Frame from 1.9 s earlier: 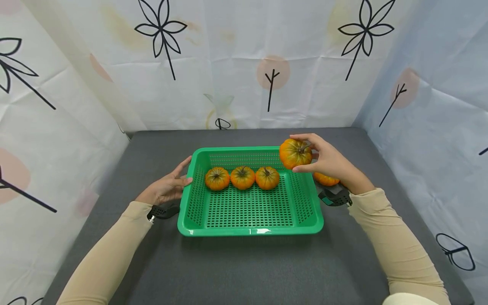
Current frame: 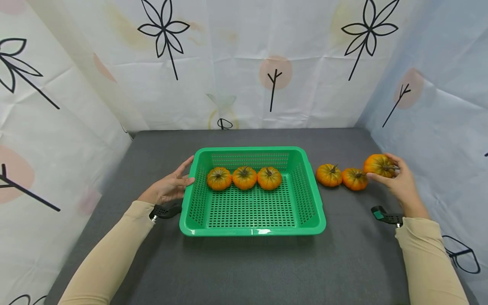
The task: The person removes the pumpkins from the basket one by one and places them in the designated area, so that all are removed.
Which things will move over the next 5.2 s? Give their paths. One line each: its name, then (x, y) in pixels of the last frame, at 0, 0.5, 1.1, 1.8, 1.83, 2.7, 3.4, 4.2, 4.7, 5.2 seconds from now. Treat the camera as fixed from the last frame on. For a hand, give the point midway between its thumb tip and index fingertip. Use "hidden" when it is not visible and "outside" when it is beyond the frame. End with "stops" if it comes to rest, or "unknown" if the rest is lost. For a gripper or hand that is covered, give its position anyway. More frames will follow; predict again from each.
small orange pumpkin: (379, 167) (383, 172) (382, 175) (380, 179) stops

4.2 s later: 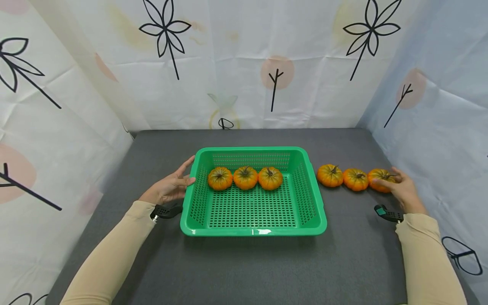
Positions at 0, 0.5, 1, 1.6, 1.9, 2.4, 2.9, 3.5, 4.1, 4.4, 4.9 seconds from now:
right hand: (386, 172) (397, 160) (384, 147) (346, 138) (321, 139) (285, 146) (266, 159) (261, 170) (263, 179) stops

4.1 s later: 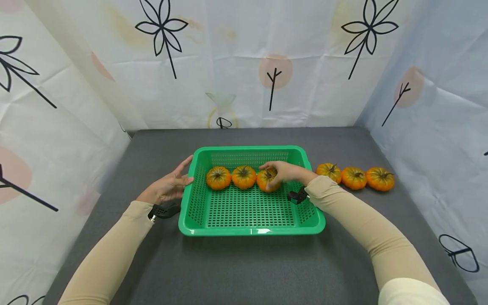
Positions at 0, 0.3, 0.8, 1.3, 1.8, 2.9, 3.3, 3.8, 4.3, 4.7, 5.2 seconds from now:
small orange pumpkin: (268, 180) (268, 180) (268, 180) (269, 179) (273, 174) (299, 155) (316, 155) (337, 162) (345, 173) (342, 180) (338, 190)
right hand: (261, 178) (262, 181) (263, 181) (263, 180) (267, 171) (295, 151) (314, 152) (337, 159) (345, 170) (341, 177) (337, 187)

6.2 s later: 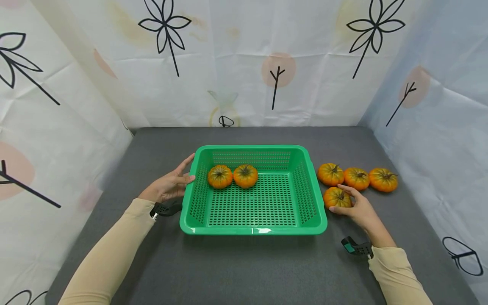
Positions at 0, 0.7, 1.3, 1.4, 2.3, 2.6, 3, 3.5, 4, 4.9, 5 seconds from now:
right hand: (333, 197) (332, 195) (332, 195) (332, 195) (335, 195) (342, 192) (345, 183) (329, 161) (286, 145) (243, 156) (242, 157)

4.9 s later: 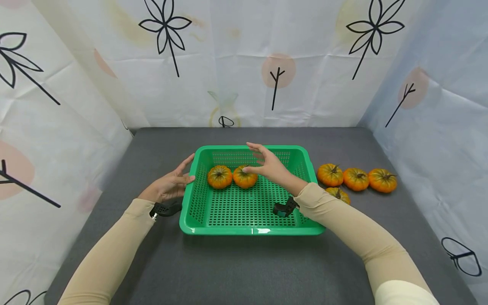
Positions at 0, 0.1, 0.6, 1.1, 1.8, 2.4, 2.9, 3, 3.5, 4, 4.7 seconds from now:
small orange pumpkin: (245, 177) (245, 177) (245, 177) (245, 177) (245, 178) (246, 179) (248, 178) (248, 178) (250, 173) (254, 170) (263, 176)
right hand: (243, 156) (241, 158) (241, 165) (241, 171) (240, 177) (242, 178) (243, 178) (243, 178) (244, 172) (248, 169) (256, 175)

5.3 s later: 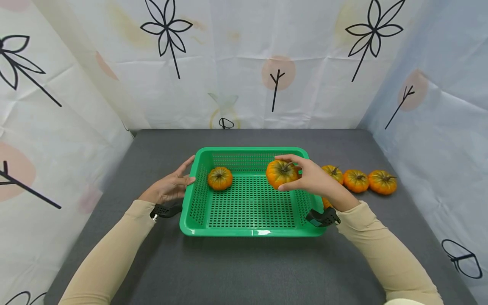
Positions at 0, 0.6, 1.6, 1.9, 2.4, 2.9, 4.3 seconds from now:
small orange pumpkin: (282, 175) (306, 168) (343, 177) (351, 184) (368, 192) (369, 199) (365, 204)
right hand: (276, 173) (302, 166) (338, 172) (347, 179) (364, 185) (368, 193) (362, 198)

